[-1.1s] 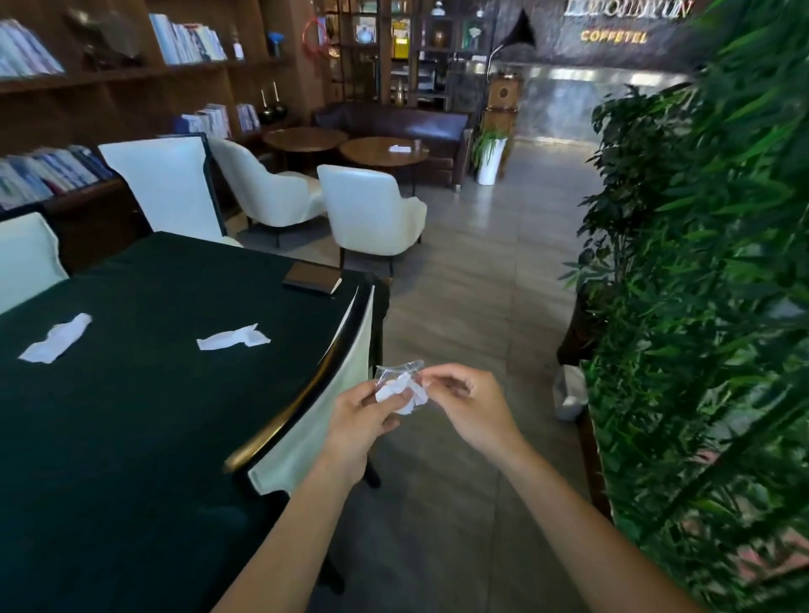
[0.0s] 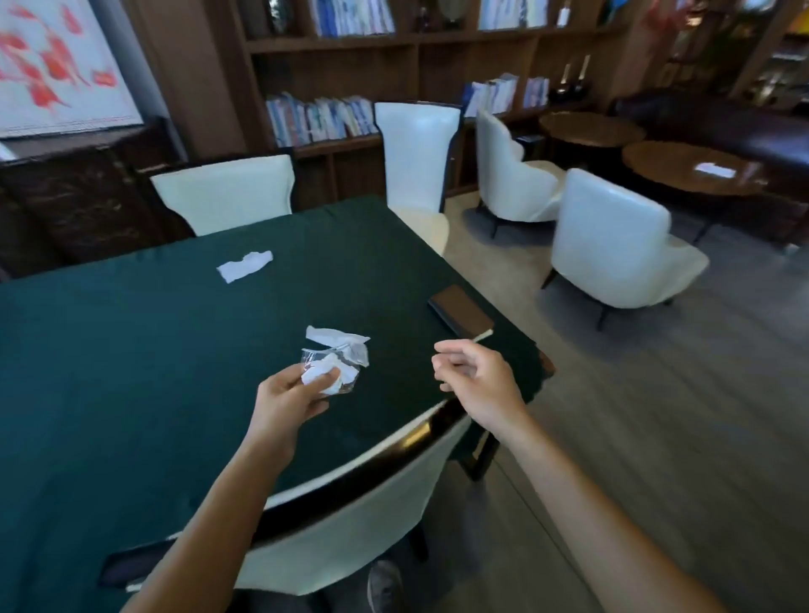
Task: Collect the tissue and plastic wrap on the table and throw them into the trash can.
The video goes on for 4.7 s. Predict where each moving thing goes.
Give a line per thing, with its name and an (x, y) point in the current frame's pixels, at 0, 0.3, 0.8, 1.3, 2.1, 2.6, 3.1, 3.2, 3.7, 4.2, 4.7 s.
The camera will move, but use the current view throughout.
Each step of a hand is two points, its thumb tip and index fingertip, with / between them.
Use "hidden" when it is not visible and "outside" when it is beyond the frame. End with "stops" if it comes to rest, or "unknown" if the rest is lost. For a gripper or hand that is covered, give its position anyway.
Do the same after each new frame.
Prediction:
crumpled tissue with clear plastic wrap: (329, 372) (286, 324) (281, 317) (296, 311) (293, 304) (294, 287) (270, 259) (259, 260) (229, 286) (194, 305) (43, 413)
long twisted white tissue: (339, 343) (339, 343) (342, 342) (342, 359) (327, 337) (311, 316) (286, 290) (276, 287) (247, 313) (214, 331) (108, 424)
flat white tissue: (245, 265) (245, 265) (245, 265) (245, 265) (245, 265) (245, 265) (245, 265) (245, 265) (245, 265) (219, 294) (94, 381)
left hand: (333, 374)/(336, 370) (291, 326)/(294, 326) (284, 319)/(286, 321) (299, 313)/(301, 315) (306, 307)/(307, 313) (306, 298)/(318, 294) (284, 260)/(287, 262) (270, 262)/(276, 262) (239, 285)/(245, 286) (206, 301)/(212, 304) (89, 401)/(99, 403)
right hand: (439, 361)/(434, 349) (378, 319)/(374, 314) (358, 331)/(361, 339) (347, 350)/(343, 344) (318, 302)/(311, 303) (309, 281)/(313, 279) (289, 250)/(285, 256) (281, 248)/(281, 256) (252, 273)/(252, 275) (225, 284)/(219, 286) (87, 373)/(79, 370)

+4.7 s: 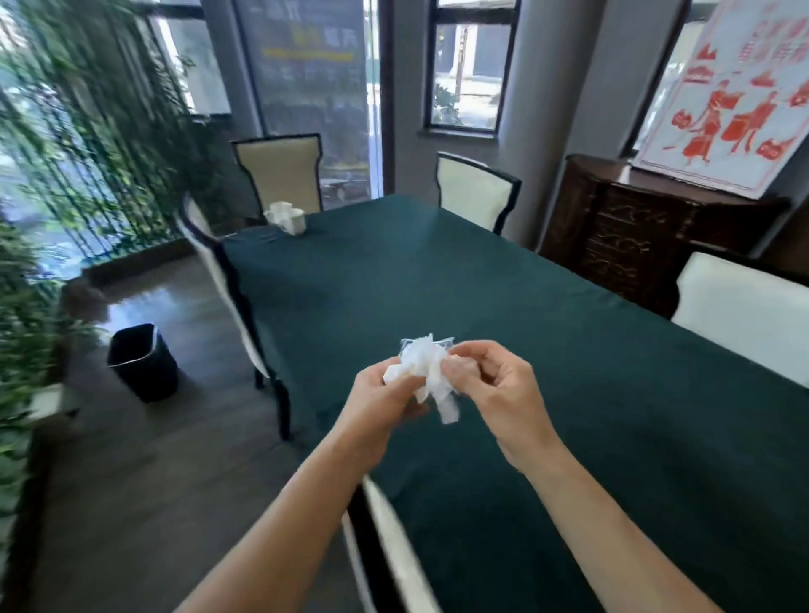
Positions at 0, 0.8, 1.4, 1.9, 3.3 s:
crumpled tissue with clear plastic wrap: (415, 359) outside (14, 316) (10, 286) (112, 328)
long twisted white tissue: (437, 389) outside (40, 320) (28, 287) (123, 326)
flat white tissue: (453, 368) outside (35, 307) (24, 278) (129, 319)
left hand: (432, 379)/(437, 383) outside (31, 322)/(32, 320) (23, 289)/(21, 288) (121, 327)/(115, 331)
right hand: (448, 366)/(448, 359) outside (84, 293)/(89, 293) (80, 266)/(82, 265) (138, 323)/(140, 325)

